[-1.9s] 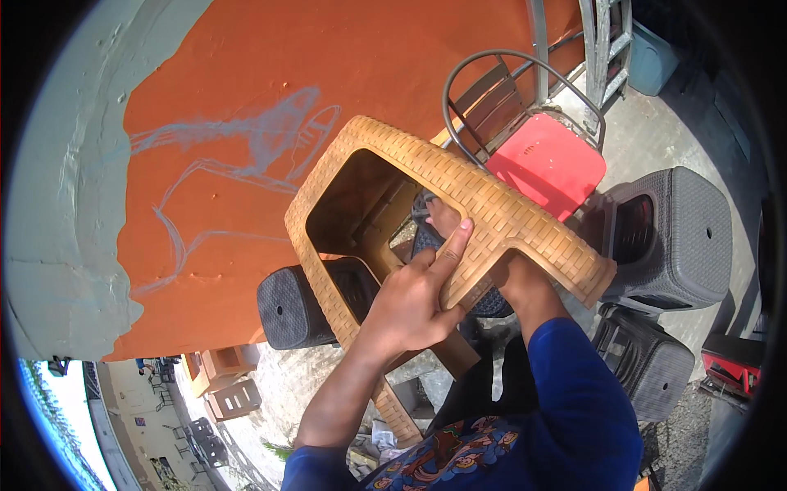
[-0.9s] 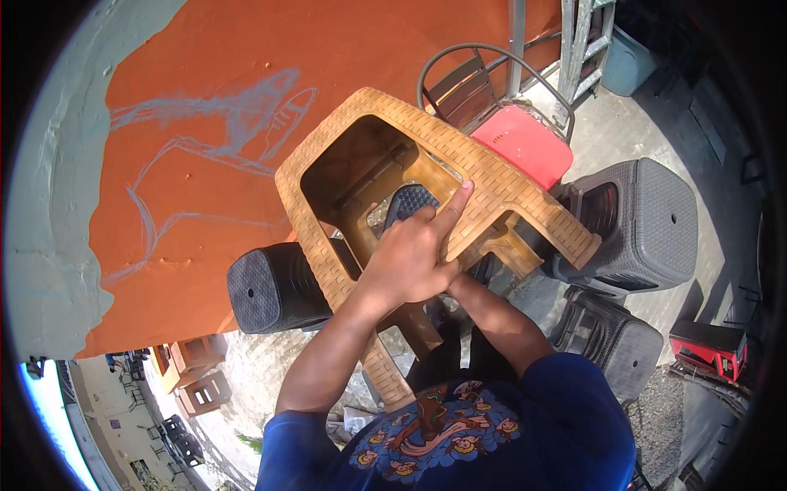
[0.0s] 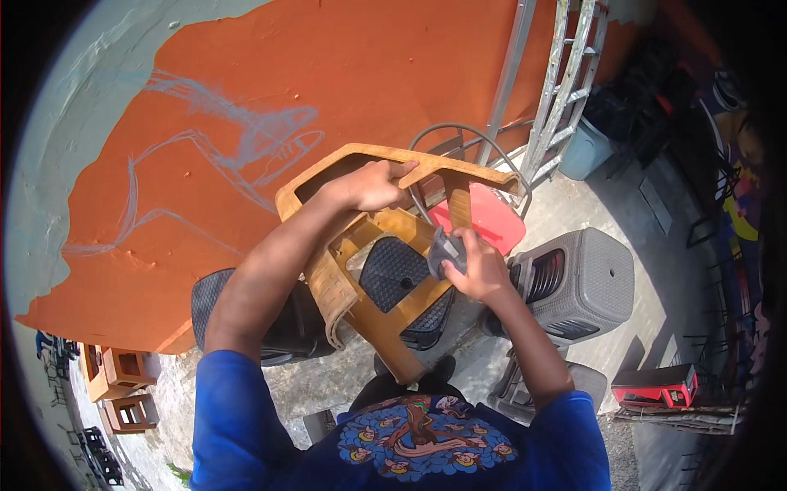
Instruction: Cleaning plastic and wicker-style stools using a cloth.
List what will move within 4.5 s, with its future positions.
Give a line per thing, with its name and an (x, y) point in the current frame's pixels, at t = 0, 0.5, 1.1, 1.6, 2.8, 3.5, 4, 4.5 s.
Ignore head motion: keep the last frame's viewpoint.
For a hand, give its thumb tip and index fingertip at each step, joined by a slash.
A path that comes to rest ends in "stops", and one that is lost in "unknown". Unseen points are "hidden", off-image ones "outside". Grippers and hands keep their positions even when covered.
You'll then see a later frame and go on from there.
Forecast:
tan wicker-style stool: (375, 239) (402, 236) (433, 240) (429, 240) (426, 236) (449, 118) (386, 210) (396, 246)
dark gray cloth: (445, 252) (497, 277) (485, 331) (417, 231) (417, 280) (567, 297) (502, 280) (559, 261)
left hand: (395, 202)/(412, 164) (469, 239)/(471, 205) (434, 276)/(402, 248) (431, 307)/(405, 278) (381, 275)/(353, 247) (400, 280)/(366, 264) (328, 280)/(329, 257) (264, 229)/(303, 210)
right hand: (447, 264)/(457, 229) (523, 255)/(531, 253) (489, 320)/(497, 326) (444, 226)/(443, 221) (439, 289)/(442, 272) (571, 286)/(569, 193) (442, 351)/(429, 326) (573, 292)/(561, 275)

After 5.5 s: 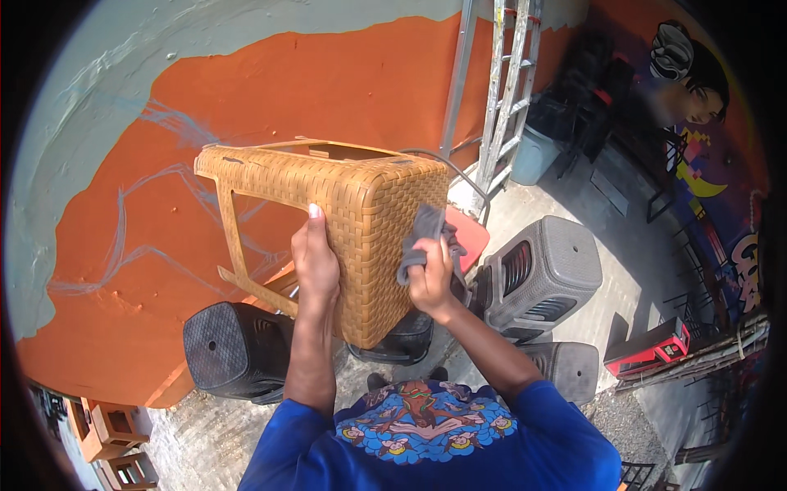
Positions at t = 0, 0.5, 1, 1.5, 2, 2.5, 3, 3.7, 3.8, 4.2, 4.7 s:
tan wicker-style stool: (332, 227) (313, 211) (359, 182) (562, 249) (620, 390) (569, 381) (547, 374) stops
dark gray cloth: (424, 242) (408, 294) (422, 273) hidden hidden hidden (582, 362) (583, 294) (605, 291) (690, 306) (597, 349)
light gray plastic stool: (545, 274) (545, 274) (545, 274) (545, 274) (545, 274) (545, 274) (545, 274) (545, 267) (567, 268) (650, 232) (541, 247)
left hand: (309, 208)/(341, 207) (291, 192)/(323, 192) (331, 195)/(357, 183) (399, 81)/(414, 62) (679, 335)/(666, 341) (589, 364)/(590, 340) (510, 250)/(491, 260) (539, 258)/(514, 257) (555, 245)/(532, 244) (601, 273)/(576, 191) (450, 308)/(450, 267)
right hand: (402, 267)/(408, 251) (383, 277)/(394, 257) (432, 262)/(438, 255) (622, 354)/(619, 329) (632, 455)/(636, 439) (584, 427)/(578, 418) (585, 333)/(598, 322) (591, 261)/(576, 268) (608, 256)/(591, 260) (703, 283)/(683, 240) (606, 297)/(590, 272)

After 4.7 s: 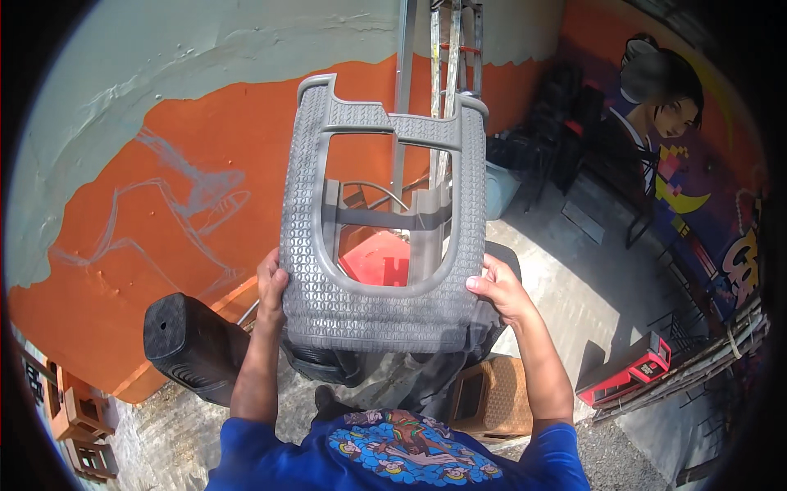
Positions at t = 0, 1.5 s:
dark gray cloth: (477, 341) (420, 323)
light gray plastic stool: (384, 227) (305, 261)
left hand: (273, 260)/(301, 244) (262, 306)/(259, 297)
right hand: (472, 278)/(461, 257) (436, 315)/(432, 309)

